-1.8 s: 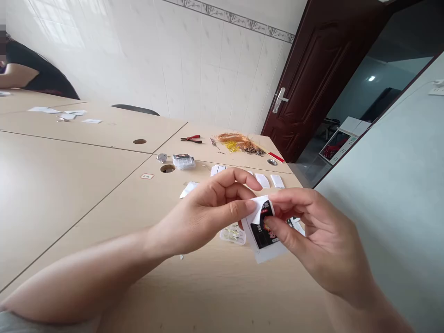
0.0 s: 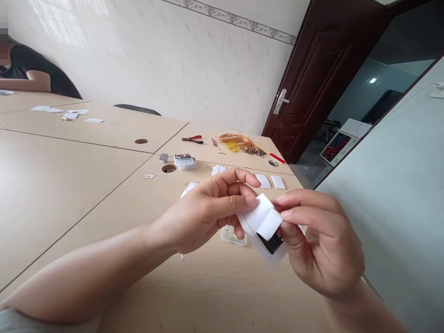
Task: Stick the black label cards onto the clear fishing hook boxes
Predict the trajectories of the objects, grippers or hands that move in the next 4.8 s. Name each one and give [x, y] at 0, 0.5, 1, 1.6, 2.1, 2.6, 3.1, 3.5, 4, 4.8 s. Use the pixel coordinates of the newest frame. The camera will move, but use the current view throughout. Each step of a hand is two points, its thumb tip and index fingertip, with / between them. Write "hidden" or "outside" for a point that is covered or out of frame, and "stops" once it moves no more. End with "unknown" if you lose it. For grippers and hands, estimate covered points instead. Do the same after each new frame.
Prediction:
black printed label sticker: [271, 238] [269, 239] [275, 237] [293, 232] [305, 224] [284, 263] [277, 287] [271, 261] [281, 239] [276, 234]
white label backing paper: [264, 227] [266, 227] [268, 228] [284, 224] [304, 225] [292, 275] [274, 281] [272, 270] [283, 262] [275, 257]
clear fishing hook box: [234, 235] [234, 235] [234, 235] [234, 235] [237, 231] [260, 210] [264, 208] [254, 201] [251, 208] [255, 217]
left hand: [262, 199]/[260, 187] [262, 197]/[258, 188] [264, 202]/[260, 198] [267, 201]/[262, 198] [233, 250]/[237, 224] [260, 234]/[274, 177] [255, 217]/[271, 210] [260, 210]/[268, 175] [258, 207]/[262, 182] [260, 205]/[279, 196]
right hand: [280, 223]/[279, 217] [273, 223]/[290, 206] [278, 212]/[274, 212] [295, 201]/[290, 201] [298, 204]/[304, 201] [277, 233]/[282, 237] [270, 258]/[273, 252] [269, 232]/[274, 229] [285, 227]/[271, 213] [276, 229]/[266, 212]

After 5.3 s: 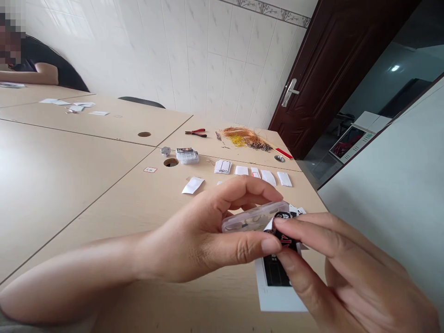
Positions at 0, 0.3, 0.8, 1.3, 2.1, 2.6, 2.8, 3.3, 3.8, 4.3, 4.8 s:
black printed label sticker: [281, 249] [280, 251] [280, 250] [280, 250] [280, 251] [279, 251] [279, 250] [280, 251] [279, 252] [282, 256] [283, 258]
white label backing paper: [279, 287] [279, 289] [278, 289] [279, 289] [279, 290] [278, 290] [278, 289] [278, 291] [279, 294] [283, 303] [284, 306]
left hand: [286, 245]/[283, 210] [280, 230]/[284, 211] [276, 224]/[285, 212] [277, 226]/[284, 213] [276, 227]/[285, 215] [278, 229]/[287, 216] [277, 229]/[287, 218] [277, 230]/[284, 215] [277, 232]/[286, 215] [279, 234]/[287, 217] [281, 234]/[287, 216]

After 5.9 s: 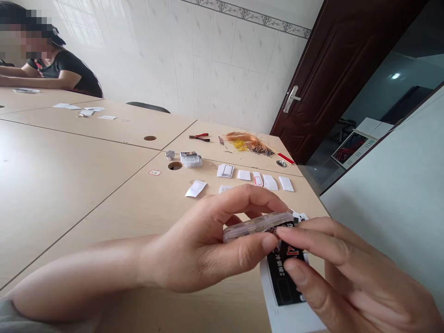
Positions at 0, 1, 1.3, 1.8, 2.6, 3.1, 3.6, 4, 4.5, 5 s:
black printed label sticker: [286, 259] [286, 260] [285, 260] [286, 260] [284, 257] [286, 258] [274, 240] [278, 221] [263, 222] [267, 237]
white label backing paper: [287, 306] [287, 305] [287, 305] [287, 304] [285, 300] [289, 300] [271, 276] [295, 232] [277, 236] [285, 251]
clear fishing hook box: [258, 228] [258, 229] [258, 229] [259, 229] [257, 229] [257, 229] [252, 234] [261, 230] [260, 235] [259, 240]
left hand: [281, 241]/[288, 219] [282, 240]/[290, 219] [281, 241]/[291, 220] [284, 244]/[292, 221] [279, 241]/[290, 222] [277, 237]/[289, 219] [271, 209]/[275, 201] [282, 227]/[291, 179] [277, 226]/[290, 186] [284, 224]/[303, 210]
right hand: [287, 257]/[276, 236] [281, 256]/[275, 235] [283, 259]/[275, 239] [285, 256]/[276, 235] [280, 255]/[276, 235] [290, 248]/[279, 230] [293, 248]/[293, 225] [300, 232]/[298, 217] [287, 235]/[291, 224] [292, 235]/[290, 223]

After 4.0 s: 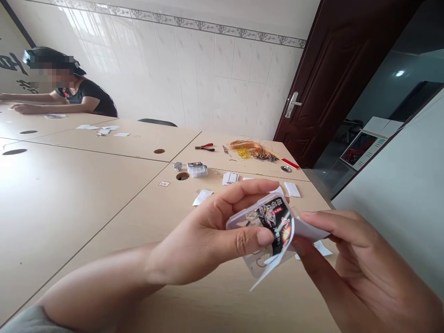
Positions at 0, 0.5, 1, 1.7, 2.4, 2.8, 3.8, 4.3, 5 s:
black printed label sticker: [277, 225] [264, 227] [268, 241] [263, 238] [261, 234] [246, 221] [246, 226] [239, 211] [251, 205]
white label backing paper: [294, 236] [278, 240] [285, 254] [285, 245] [287, 249] [285, 239] [294, 243] [301, 251] [312, 264]
clear fishing hook box: [261, 233] [260, 238] [260, 243] [260, 245] [256, 239] [246, 230] [248, 238] [238, 223] [250, 219]
left hand: [280, 230]/[285, 187] [275, 230]/[286, 192] [282, 227]/[299, 214] [285, 238]/[300, 223] [285, 233]/[286, 222] [272, 220]/[277, 212] [277, 235]/[275, 215] [264, 207]/[250, 199] [258, 191]/[258, 185]
right hand: [300, 235]/[296, 221] [289, 239]/[289, 228] [293, 239]/[288, 226] [295, 244]/[294, 233] [300, 235]/[298, 235] [309, 237]/[311, 235] [314, 236]/[314, 236] unknown

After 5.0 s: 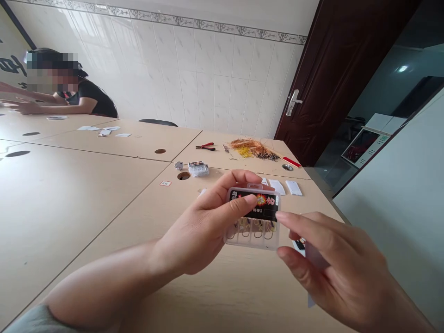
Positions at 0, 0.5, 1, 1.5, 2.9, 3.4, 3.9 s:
black printed label sticker: [253, 203] [255, 206] [255, 206] [256, 207] [276, 197] [195, 163] [203, 164]
white label backing paper: [316, 264] [323, 255] [326, 262] [322, 254] [320, 247] [331, 270] [321, 268]
clear fishing hook box: [252, 218] [252, 222] [253, 221] [253, 222] [272, 210] [195, 166] [203, 167]
left hand: [260, 190]/[260, 184] [260, 193]/[261, 184] [260, 193]/[261, 184] [261, 200]/[260, 184] [269, 239]/[274, 176] [197, 165]/[194, 161] [204, 168]/[203, 164]
right hand: [289, 244]/[280, 224] [294, 234]/[285, 216] [296, 244]/[290, 235] [295, 234]/[286, 209] [278, 234]/[283, 187] [305, 266]/[302, 221] [297, 259]/[293, 236]

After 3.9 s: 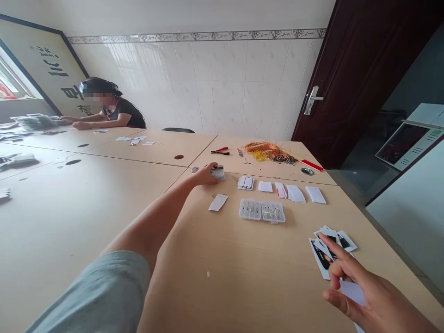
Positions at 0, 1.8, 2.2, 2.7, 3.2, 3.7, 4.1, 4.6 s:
white label backing paper: [353, 295] hidden [349, 304] [343, 310] [312, 276] [304, 256] [318, 257] [315, 270]
left hand: [219, 172]/[218, 168] [206, 225]/[207, 191] [243, 233]/[244, 189] [260, 219]/[263, 204] [306, 306]/[309, 248] [286, 247]/[287, 235] [229, 201]/[228, 194] [223, 202]/[222, 196]

